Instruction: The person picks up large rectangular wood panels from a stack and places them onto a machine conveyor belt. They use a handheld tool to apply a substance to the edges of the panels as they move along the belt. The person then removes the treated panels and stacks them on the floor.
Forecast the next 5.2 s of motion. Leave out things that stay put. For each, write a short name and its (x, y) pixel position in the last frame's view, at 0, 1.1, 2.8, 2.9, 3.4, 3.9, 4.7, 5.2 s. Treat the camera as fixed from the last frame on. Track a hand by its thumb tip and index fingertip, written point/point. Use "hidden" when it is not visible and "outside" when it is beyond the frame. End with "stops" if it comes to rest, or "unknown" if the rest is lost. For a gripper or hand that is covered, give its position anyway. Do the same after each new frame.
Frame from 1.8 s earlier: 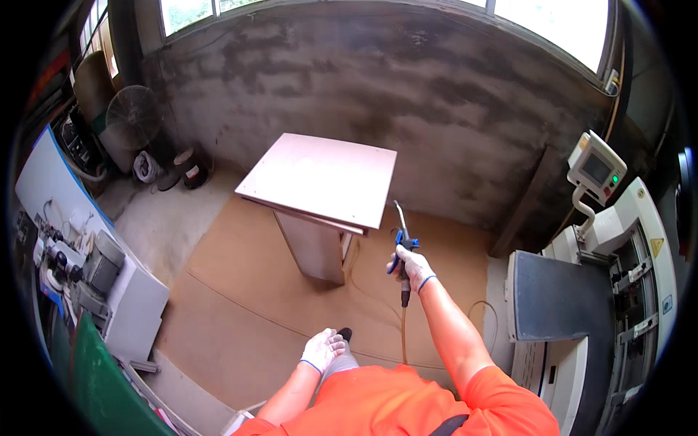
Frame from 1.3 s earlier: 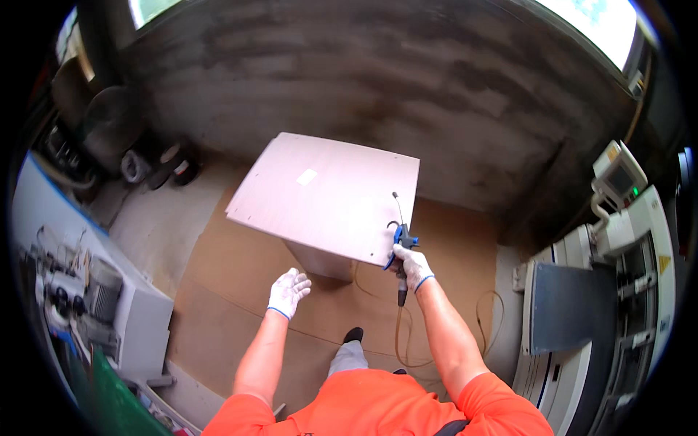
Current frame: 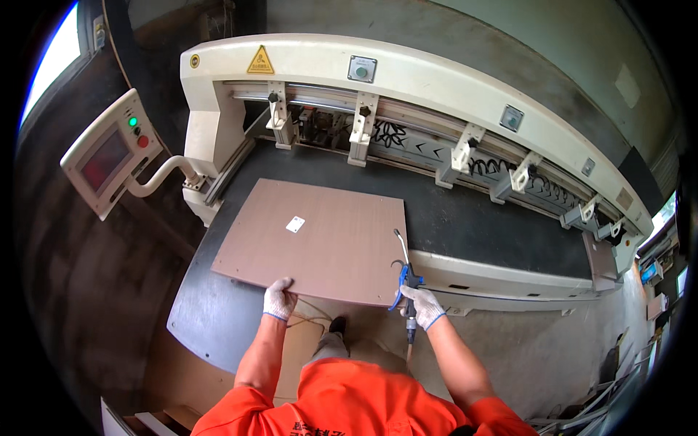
blue and black air blow gun: (408, 278) (388, 115) (335, 404) (300, 422) outside (371, 426) (523, 307) (507, 305)
brown wood panel with white label: (316, 240) (310, 178) (316, 198) stops
brown wood panel with white label: hidden hidden hidden outside outside (206, 428) (470, 261) (468, 223)
left hand: (287, 280)/(286, 276) (317, 240)/(300, 214) outside outside outside outside (456, 295)/(455, 291) (473, 273)/(468, 265)
right hand: (402, 289)/(402, 292) (392, 132)/(400, 127) (344, 415)/(346, 414) (307, 433)/(311, 432) outside (366, 432)/(367, 431) (514, 314)/(516, 317) (503, 310)/(503, 313)

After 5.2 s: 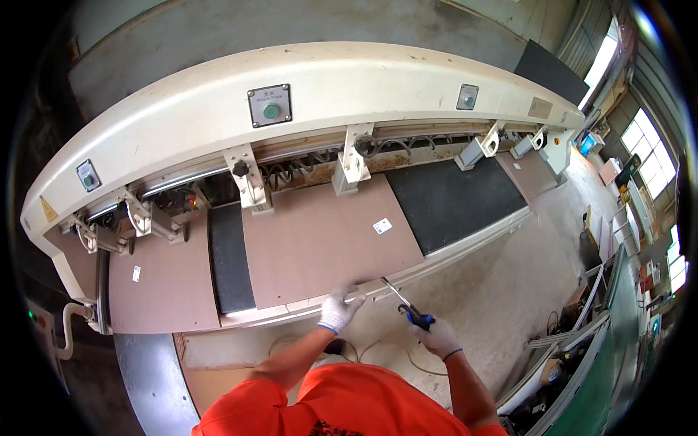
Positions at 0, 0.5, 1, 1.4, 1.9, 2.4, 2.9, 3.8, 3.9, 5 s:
blue and black air blow gun: (416, 316) (400, 319) (429, 347) (419, 289) (395, 325) (466, 286) (460, 140) (429, 345) (435, 357) (491, 419)
brown wood panel with white label: (325, 240) (322, 230) (319, 232) (355, 227) (331, 249) stops
left hand: (358, 293)/(351, 282) (346, 282)/(333, 258) (344, 282)/(331, 256) (335, 274)/(322, 252) (344, 275)/(335, 253) (356, 319)/(344, 305) (362, 412)/(356, 414) (438, 409)/(439, 406) (446, 416)/(443, 412) (561, 400)/(568, 398)
right hand: (411, 327)/(416, 324) (394, 330)/(397, 326) (428, 351)/(431, 342) (412, 292)/(415, 280) (401, 338)/(404, 331) (466, 297)/(462, 293) (461, 150)/(464, 152) (438, 338)/(429, 328) (446, 353)/(442, 347) (496, 410)/(486, 415)

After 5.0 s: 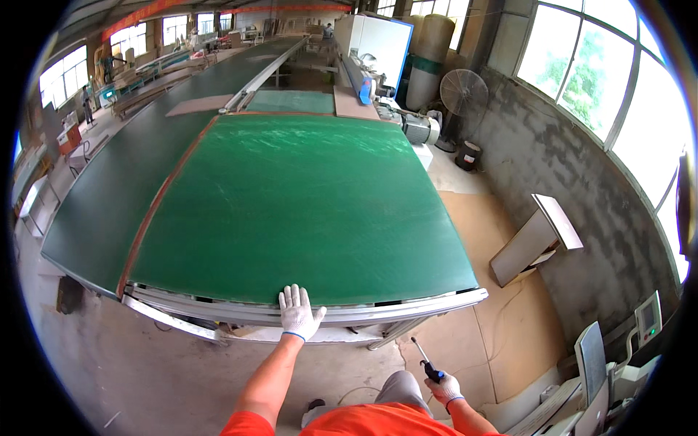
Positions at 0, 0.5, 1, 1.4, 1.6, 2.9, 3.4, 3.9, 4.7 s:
blue and black air blow gun: (431, 371) (440, 372) (473, 377) (566, 359) (502, 377) outside outside outside (569, 417)
brown wood panel with white label: (590, 425) (590, 425) (590, 425) (590, 425) (590, 425) (590, 425) (590, 425) (584, 417) (596, 391)
left hand: (322, 306)/(302, 288) (334, 298)/(314, 285) (362, 318)/(355, 299) (357, 321)/(351, 303) (348, 320)/(343, 303) (529, 412)/(528, 411) outside (560, 398)/(556, 400) (595, 355)/(594, 354)
right hand: (425, 381)/(432, 379) (438, 382)/(439, 380) (493, 368)/(495, 361) (570, 353)/(575, 345) (505, 391)/(507, 389) outside outside outside (571, 415)/(569, 414)

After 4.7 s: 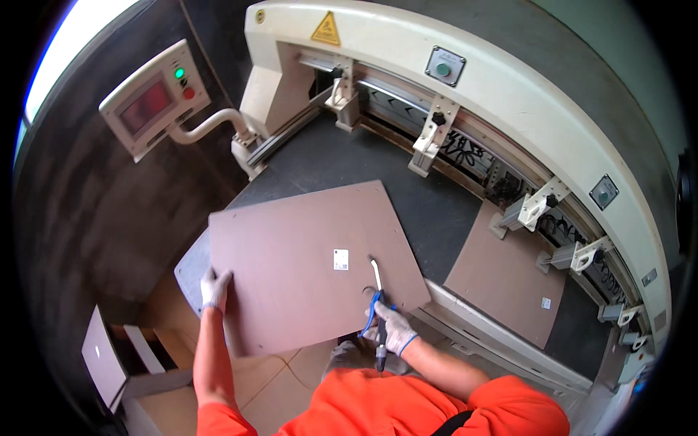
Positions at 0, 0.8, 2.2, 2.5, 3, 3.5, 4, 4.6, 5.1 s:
blue and black air blow gun: (378, 307) (423, 285) (509, 387) (512, 380) (526, 354) (541, 311) (547, 305) (497, 353) (320, 397)
brown wood panel with white label: (314, 265) (360, 186) (370, 193) (370, 193) (370, 193) (370, 193) (370, 193) (370, 193) hidden
brown wood panel with white label: (507, 272) (507, 272) (534, 307) (539, 337) (523, 352) (534, 301) (538, 297) (522, 316) hidden
left hand: (231, 271)/(226, 262) (364, 267)/(371, 229) (451, 334)/(439, 335) (476, 317)/(473, 315) (433, 390)/(432, 389) (507, 337)/(499, 346) (508, 328)/(502, 336) outside outside
right hand: (374, 303)/(371, 310) (420, 286)/(414, 287) (509, 384)/(501, 389) (511, 381)/(506, 383) (525, 355)/(525, 361) (540, 321)/(542, 304) (546, 314)/(545, 310) (497, 361)/(499, 356) (328, 402)/(328, 396)

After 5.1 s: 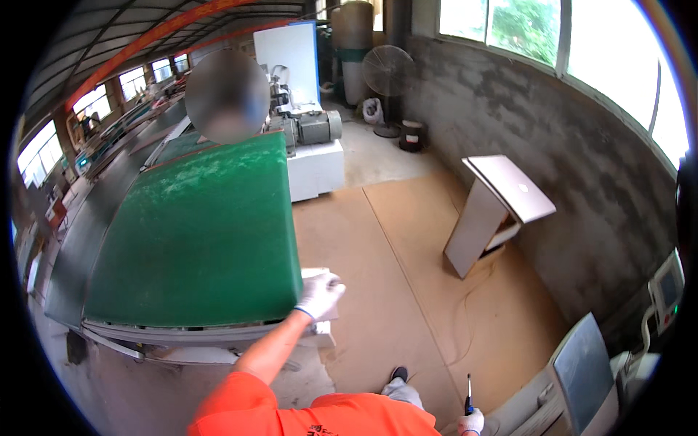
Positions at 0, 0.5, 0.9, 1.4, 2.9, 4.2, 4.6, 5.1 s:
blue and black air blow gun: (469, 404) (425, 248) (364, 174) (302, 143) (315, 136) (455, 187) (492, 215) (511, 207)
large plain brown wood panel: hidden (238, 115) (238, 115) (238, 115) (274, 127) (423, 139) (472, 160) (483, 162)
left hand: (337, 289)/(332, 284) (273, 237)/(266, 236) (257, 200)/(250, 201) (213, 172)/(207, 174) (236, 202)/(236, 214) (359, 148)/(354, 153) (423, 162)/(417, 164) (417, 174)/(413, 178)
right hand: (461, 409)/(463, 410) (421, 258)/(426, 259) (365, 179)/(369, 184) (302, 144)/(307, 150) (313, 136)/(315, 140) (449, 184)/(448, 194) (488, 212)/(486, 218) (503, 207)/(508, 216)

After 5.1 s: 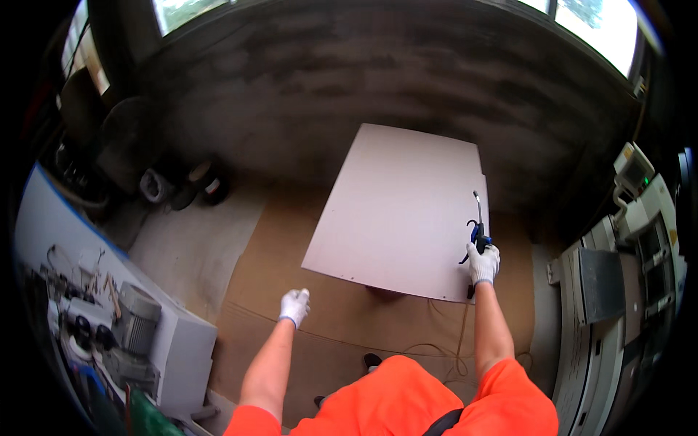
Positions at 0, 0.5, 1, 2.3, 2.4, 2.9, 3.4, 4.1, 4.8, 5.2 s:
blue and black air blow gun: (480, 237) (288, 369) (217, 406) (140, 363) (142, 371) (136, 368) (142, 374) (156, 392) (164, 379) (184, 372)
large plain brown wood panel: (401, 209) (295, 250) stops
large brown wood panel with white label: hidden hidden hidden hidden hidden hidden hidden hidden (121, 426) (152, 435)
left hand: (307, 291)/(308, 299) (233, 415)/(239, 417) (172, 429)/(176, 429) outside outside outside outside unknown
right hand: (471, 247)/(481, 250) (295, 377)/(303, 375) (221, 411)/(225, 403) (144, 370)/(151, 367) (143, 374)/(147, 368) (139, 372)/(143, 370) (146, 381)/(150, 380) (153, 394)/(160, 396) (161, 380)/(166, 381) (183, 378)/(191, 374)

